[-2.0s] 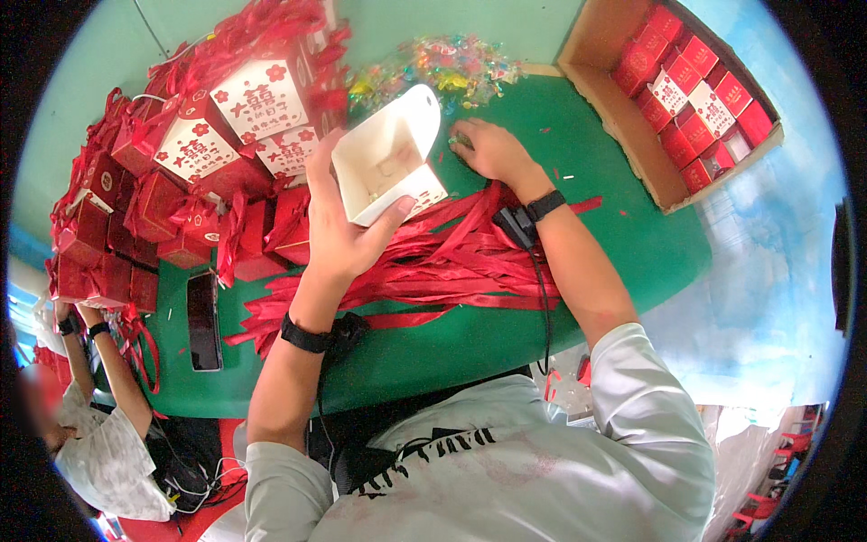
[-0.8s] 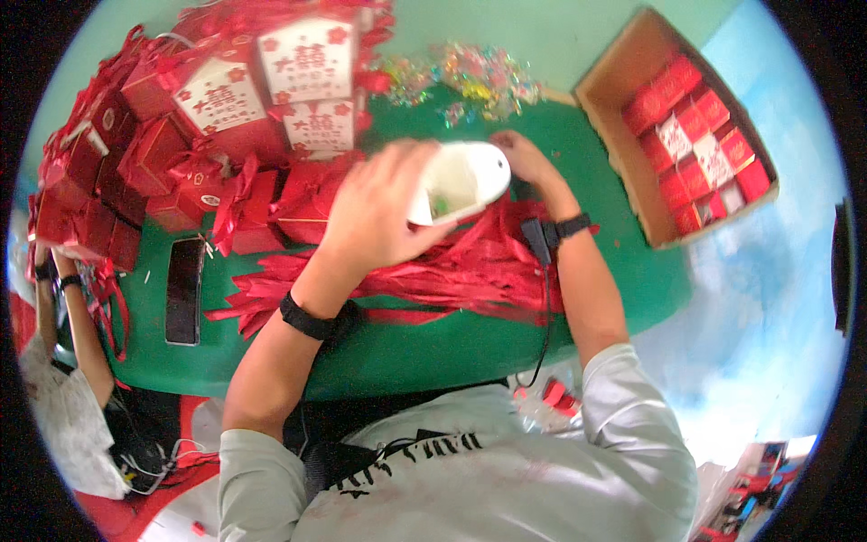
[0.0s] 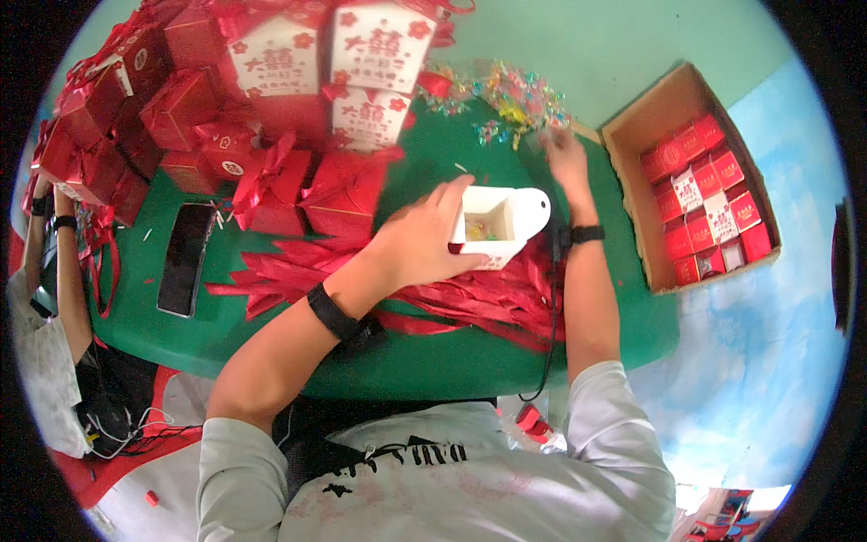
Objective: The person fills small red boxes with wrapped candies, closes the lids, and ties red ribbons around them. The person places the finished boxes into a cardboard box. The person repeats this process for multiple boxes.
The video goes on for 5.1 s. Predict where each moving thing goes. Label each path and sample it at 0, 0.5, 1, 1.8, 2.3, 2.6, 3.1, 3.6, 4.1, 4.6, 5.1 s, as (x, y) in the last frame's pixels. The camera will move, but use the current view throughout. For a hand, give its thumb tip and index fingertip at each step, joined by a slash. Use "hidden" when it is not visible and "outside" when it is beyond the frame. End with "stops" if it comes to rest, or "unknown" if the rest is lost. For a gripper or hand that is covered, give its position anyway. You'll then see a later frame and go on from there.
red and white gift box: (493, 225) (480, 223) (484, 212) (482, 210) (494, 211) (499, 220) (488, 227) stops
green wrapped candy: (545, 138) (482, 182) (489, 222) (485, 224) (493, 220) (495, 224) (492, 239) hidden hidden hidden hidden
left hand: (482, 259)/(466, 179) (473, 256)/(462, 180) (484, 252)/(458, 167) (482, 239)/(459, 168) (470, 238)/(456, 206) (468, 234)/(470, 214) (477, 245)/(464, 215) (467, 214)/(464, 185) (460, 218)/(471, 190) (476, 235)/(489, 203) (480, 257)/(493, 232)
right hand: (540, 136)/(550, 126) (528, 125)/(518, 117) (534, 198)/(510, 179) (488, 183)/(493, 184) (495, 175)/(486, 153) (507, 186)/(499, 177) (518, 197)/(504, 191) (521, 205)/(503, 206) (538, 206)/(509, 200) (504, 213)/(488, 198) (553, 138)/(540, 141)

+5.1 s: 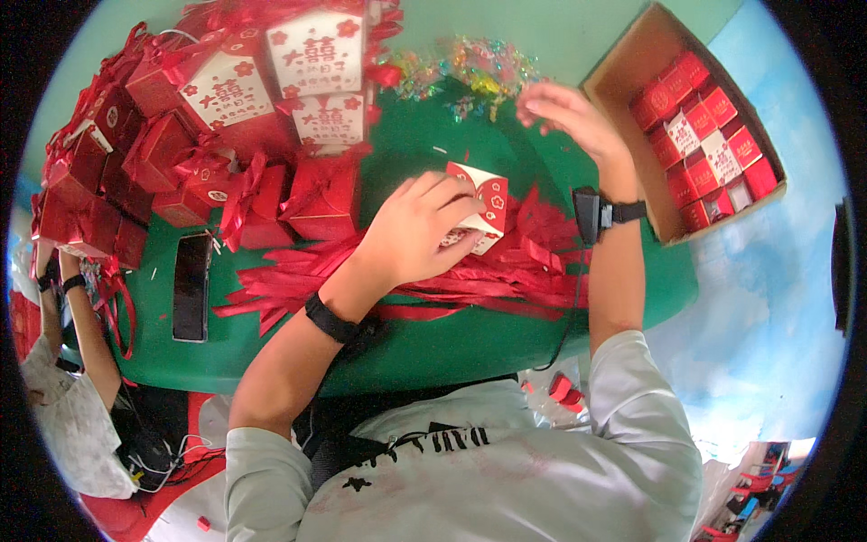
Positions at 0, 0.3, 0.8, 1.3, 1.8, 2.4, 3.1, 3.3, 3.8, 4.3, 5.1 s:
red and white gift box: (474, 209) (474, 206) (471, 201) (474, 204) (472, 204) (434, 186) (433, 183) (437, 186) (445, 186) (465, 202) (459, 217)
red satin ribbon: hidden hidden hidden hidden hidden (509, 219) (509, 217) (512, 223) (522, 199) (528, 202) (502, 202)
left hand: (470, 236)/(479, 209) (494, 250)/(486, 205) (493, 239)/(486, 185) (500, 239)/(492, 177) (480, 236)/(483, 187) (445, 229)/(470, 190) (466, 227)/(466, 188) (456, 218)/(455, 180) (448, 203)/(435, 151) (474, 230)/(462, 162) (446, 254)/(458, 180)
right hand: (526, 103)/(516, 108) (527, 187)/(547, 192) (521, 190)/(526, 187) (511, 191)/(522, 193) (510, 197)/(525, 197) (509, 207)/(523, 199) (504, 194)/(521, 188) (497, 191)/(503, 187) (508, 168)/(507, 169) (526, 160)/(522, 183) (496, 200)/(501, 214)

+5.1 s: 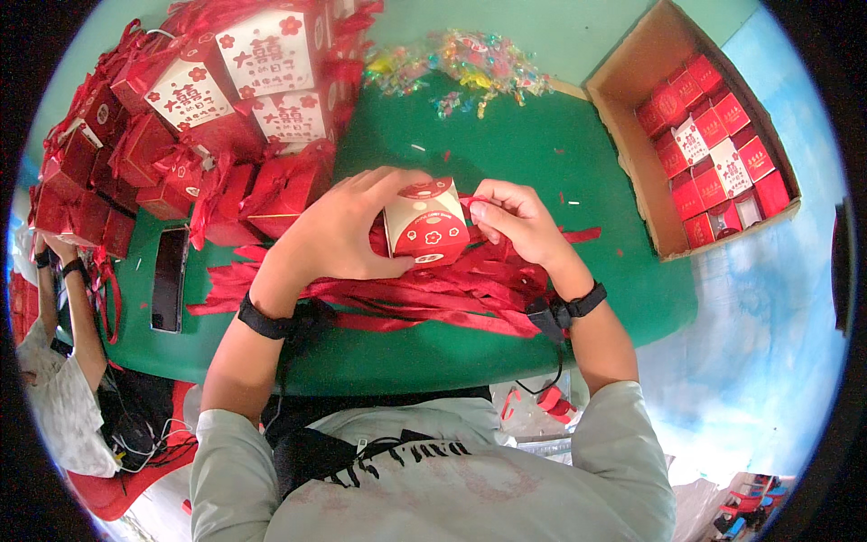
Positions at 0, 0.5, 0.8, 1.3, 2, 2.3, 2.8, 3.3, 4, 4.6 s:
red and white gift box: (425, 222) (426, 206) (427, 205) (433, 221) (432, 217) (431, 218) (435, 221) (444, 223) (436, 229) (431, 220)
red satin ribbon: (477, 207) (482, 202) (479, 206) (479, 212) (478, 206) (475, 208) (482, 232) (462, 183) (443, 218) (373, 197)
left hand: (411, 260)/(426, 183) (432, 256)/(417, 155) (430, 248)/(424, 168) (432, 242)/(443, 211) (438, 253)/(459, 215) (436, 250)/(459, 205) (431, 244)/(464, 190) (415, 217)/(432, 159) (414, 217)/(427, 191) (288, 241)/(293, 209)
right hand: (470, 204)/(476, 220) (481, 184)/(474, 203) (476, 190)/(466, 205) (475, 208)/(472, 224) (471, 201)/(469, 220) (470, 202)/(469, 220) (481, 198)/(463, 181) (503, 171)/(482, 184) (435, 187)/(458, 207) (466, 176)/(465, 183)

